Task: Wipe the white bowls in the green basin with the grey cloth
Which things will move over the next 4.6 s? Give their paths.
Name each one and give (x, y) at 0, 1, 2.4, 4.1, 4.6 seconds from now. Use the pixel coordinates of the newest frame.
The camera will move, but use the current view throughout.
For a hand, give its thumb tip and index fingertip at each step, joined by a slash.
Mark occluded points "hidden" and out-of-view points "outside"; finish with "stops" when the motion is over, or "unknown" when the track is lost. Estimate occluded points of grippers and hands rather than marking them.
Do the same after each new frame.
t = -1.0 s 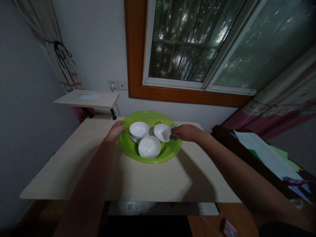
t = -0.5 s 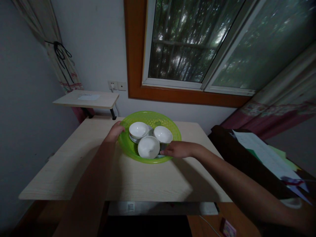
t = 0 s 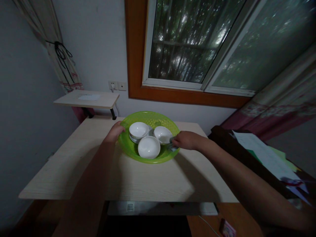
grey cloth: (172, 144) (165, 123) (147, 155) (131, 147) (130, 134)
right hand: (172, 141)/(177, 145) (168, 130)/(167, 129) (146, 153)/(145, 159) (133, 143)/(128, 149) unknown

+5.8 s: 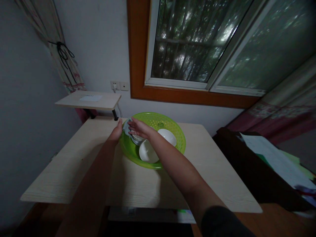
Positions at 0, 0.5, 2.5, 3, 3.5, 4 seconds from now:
grey cloth: (127, 128) (136, 121) (142, 118) (137, 119) (161, 125) (162, 123)
left hand: (122, 119)/(131, 126) (124, 119)/(132, 125) (130, 132)/(132, 128) (127, 134)/(132, 129) stops
right hand: (132, 117)/(127, 123) (139, 113)/(134, 115) (136, 119)/(134, 118) (137, 122)/(138, 123) (163, 126)/(164, 129) (165, 126)/(162, 128)

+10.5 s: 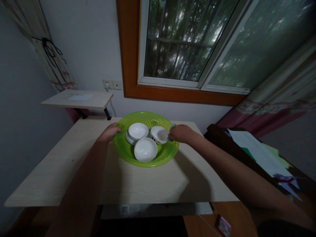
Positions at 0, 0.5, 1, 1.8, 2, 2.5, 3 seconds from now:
grey cloth: (171, 133) (172, 136) (165, 126) (162, 125) (168, 128) (156, 121) (138, 118)
right hand: (170, 134)/(174, 135) (174, 135)/(178, 136) (169, 132)/(167, 133) (165, 133)/(164, 133) (168, 136)/(170, 138) (161, 127)/(160, 128) (143, 122)/(140, 122)

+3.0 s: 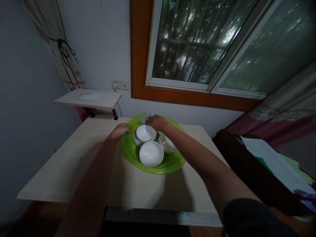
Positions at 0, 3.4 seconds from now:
grey cloth: (146, 120) (171, 152)
right hand: (150, 125)/(147, 124) (170, 156)/(178, 159)

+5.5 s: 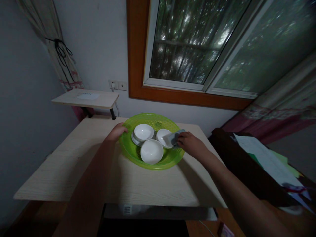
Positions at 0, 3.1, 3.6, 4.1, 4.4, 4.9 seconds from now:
grey cloth: (175, 138) (177, 141) (172, 128) (176, 133) (178, 143) (175, 135)
right hand: (178, 142)/(177, 143) (180, 140)/(180, 138) (174, 128)/(174, 126) (177, 134)/(178, 132) (179, 141)/(180, 140) (178, 134)/(178, 132)

